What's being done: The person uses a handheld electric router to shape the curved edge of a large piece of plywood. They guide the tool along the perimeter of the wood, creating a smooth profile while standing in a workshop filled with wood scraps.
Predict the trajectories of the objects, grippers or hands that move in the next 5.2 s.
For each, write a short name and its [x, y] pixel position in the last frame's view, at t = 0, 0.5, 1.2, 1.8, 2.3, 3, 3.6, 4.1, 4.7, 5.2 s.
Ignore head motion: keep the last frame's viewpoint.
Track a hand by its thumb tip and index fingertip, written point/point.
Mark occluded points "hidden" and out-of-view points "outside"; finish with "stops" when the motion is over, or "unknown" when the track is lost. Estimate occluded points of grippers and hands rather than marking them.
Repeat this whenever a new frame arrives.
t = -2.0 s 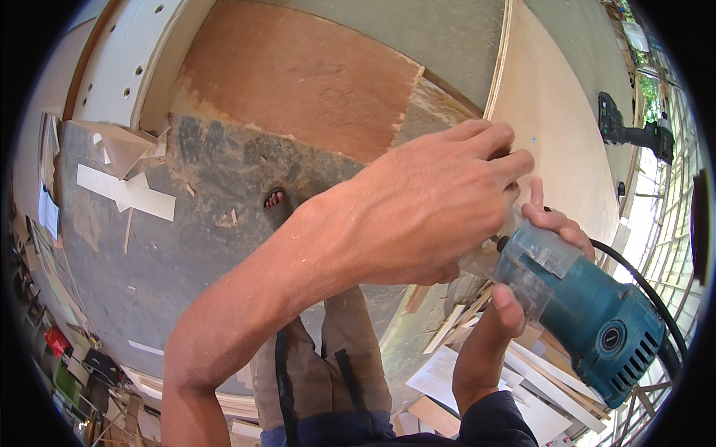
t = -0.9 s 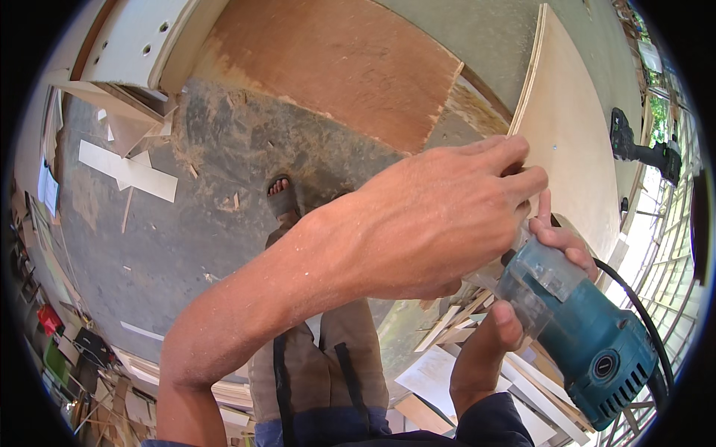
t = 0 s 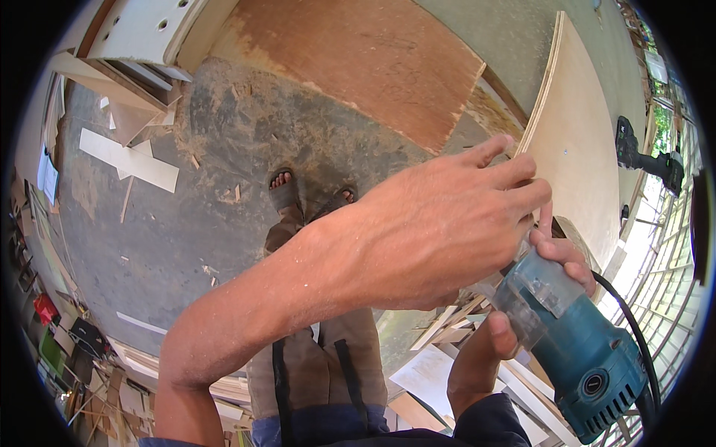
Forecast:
teal handheld electric router: [568, 335] [573, 325] [577, 312] [584, 301] [590, 296] [591, 302] [586, 307] [587, 302] [585, 305] [550, 344]
left hand: [476, 249]/[481, 251] [487, 242]/[488, 240] [488, 231]/[496, 227] [482, 226]/[506, 211] [475, 226]/[520, 193] [483, 228]/[521, 194] [498, 225]/[520, 206] [480, 234]/[520, 196] [478, 236]/[519, 191] [470, 272]/[513, 221]
right hand: [480, 317]/[582, 262] [485, 317]/[586, 251] [490, 313]/[587, 240] [491, 312]/[589, 231] [494, 310]/[590, 224] [500, 313]/[594, 232] [497, 311]/[596, 240] [491, 310]/[590, 236] [491, 322]/[589, 241] [457, 345]/[562, 297]

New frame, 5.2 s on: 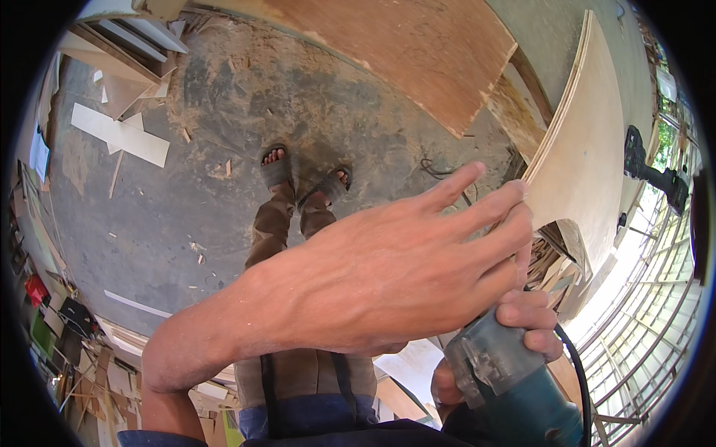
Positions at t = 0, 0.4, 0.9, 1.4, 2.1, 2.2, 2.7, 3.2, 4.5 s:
teal handheld electric router: [512, 383] [507, 381] [496, 375] [501, 370] [495, 371] [492, 371] [486, 373] [486, 376] [492, 367]
left hand: [443, 293]/[497, 247] [439, 290]/[491, 248] [443, 285]/[480, 249] [453, 283]/[480, 250] [452, 283]/[472, 250] [451, 284]/[473, 250] [444, 290]/[471, 254] [439, 298]/[474, 260] [457, 283]/[459, 256]
right hand: [419, 365]/[535, 336] [423, 367]/[532, 333] [419, 358]/[520, 328] [425, 356]/[524, 322] [417, 354]/[521, 327] [417, 355]/[519, 325] [414, 358]/[512, 330] [406, 358]/[506, 338] [417, 354]/[519, 325]

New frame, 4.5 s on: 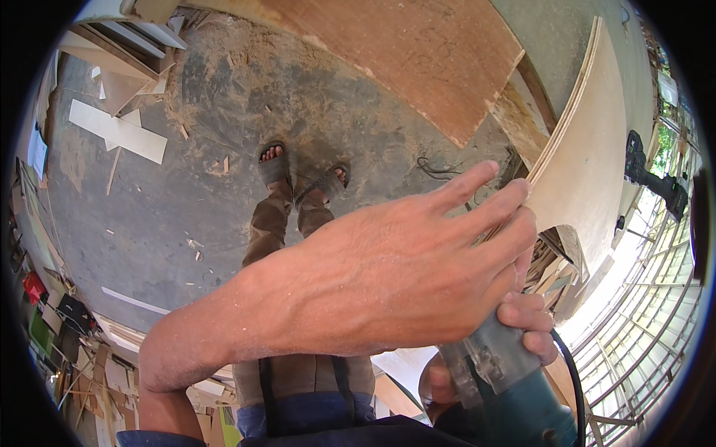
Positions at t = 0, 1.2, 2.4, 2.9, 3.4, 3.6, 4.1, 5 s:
teal handheld electric router: [508, 383] [524, 373] [497, 385] [491, 389] [490, 386] [490, 385] [489, 383] [489, 379]
left hand: [468, 288]/[471, 257] [475, 276]/[479, 251] [452, 293]/[467, 257] [456, 298]/[466, 264] [453, 294]/[454, 263] [452, 293]/[455, 261] [450, 289]/[453, 258] [454, 284]/[455, 257]
right hand: [421, 368]/[538, 335] [436, 361]/[550, 318] [405, 364]/[525, 344] [406, 369]/[515, 350] [401, 364]/[513, 349] [402, 364]/[517, 348] [401, 360]/[515, 344] [404, 356]/[520, 337]

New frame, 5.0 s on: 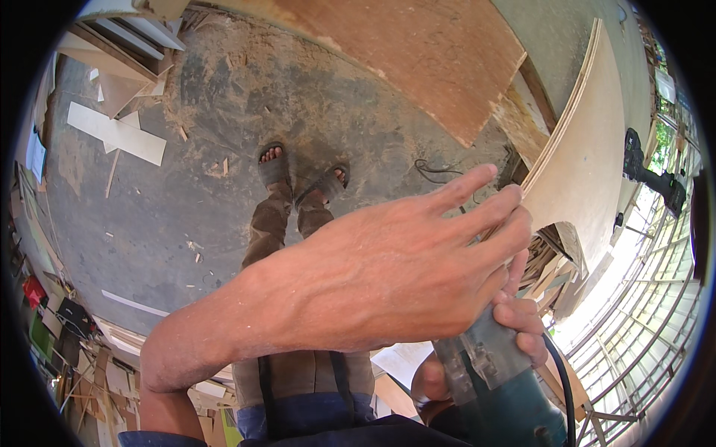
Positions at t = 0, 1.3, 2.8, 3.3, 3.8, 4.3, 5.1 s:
teal handheld electric router: [501, 381] [509, 378] [492, 383] [481, 387] stops
left hand: [462, 283]/[463, 255] [466, 274]/[475, 243] [455, 289]/[457, 259] [443, 295]/[444, 266] [443, 294]/[446, 262] [442, 296]/[446, 264] [444, 293]/[459, 260]
right hand: [412, 360]/[532, 337] [420, 357]/[544, 327] [404, 361]/[517, 341] [404, 361]/[510, 345] [401, 356]/[510, 343] stops

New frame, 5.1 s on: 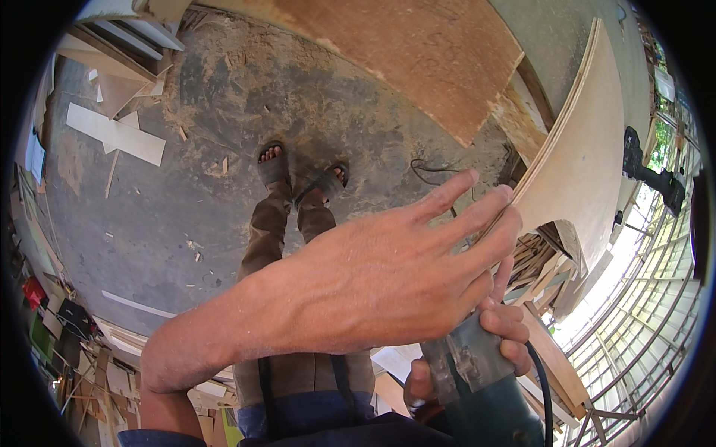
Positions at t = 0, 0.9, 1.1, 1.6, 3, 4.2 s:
left hand: [447, 295]/[462, 261] [441, 297]/[455, 264] [443, 298]/[457, 263] [440, 297]/[454, 259] [450, 282]/[479, 248] [457, 290]/[481, 254]

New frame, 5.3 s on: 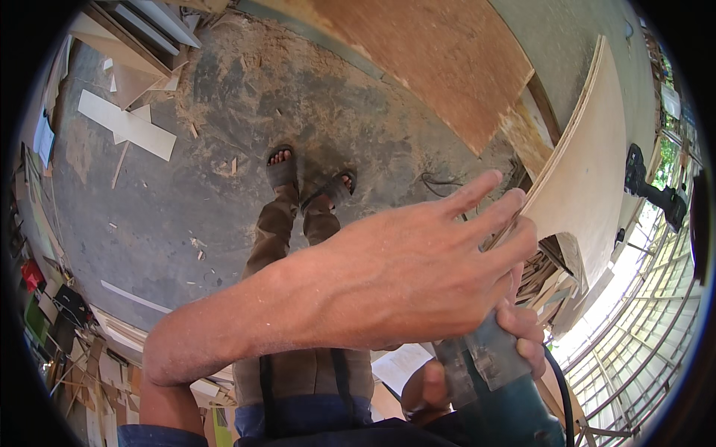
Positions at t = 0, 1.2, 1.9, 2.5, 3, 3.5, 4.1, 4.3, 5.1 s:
teal handheld electric router: [499, 382] [497, 383] [487, 387] [490, 387] [487, 387] [493, 382] [503, 376] [511, 372] [535, 355]
left hand: [460, 290]/[493, 255] [466, 295]/[485, 258] [460, 298]/[480, 266] [458, 299]/[482, 263] [454, 302]/[476, 266] [461, 295]/[478, 265] [468, 281]/[487, 253] [476, 274]/[490, 249] [495, 258]/[507, 235]
right hand: [426, 367]/[532, 340] [425, 363]/[531, 335] [406, 366]/[517, 346] [403, 371]/[518, 346] [400, 373]/[516, 347] [414, 360]/[523, 342] [413, 352]/[539, 331] [416, 341]/[542, 323] [450, 338]/[563, 306]

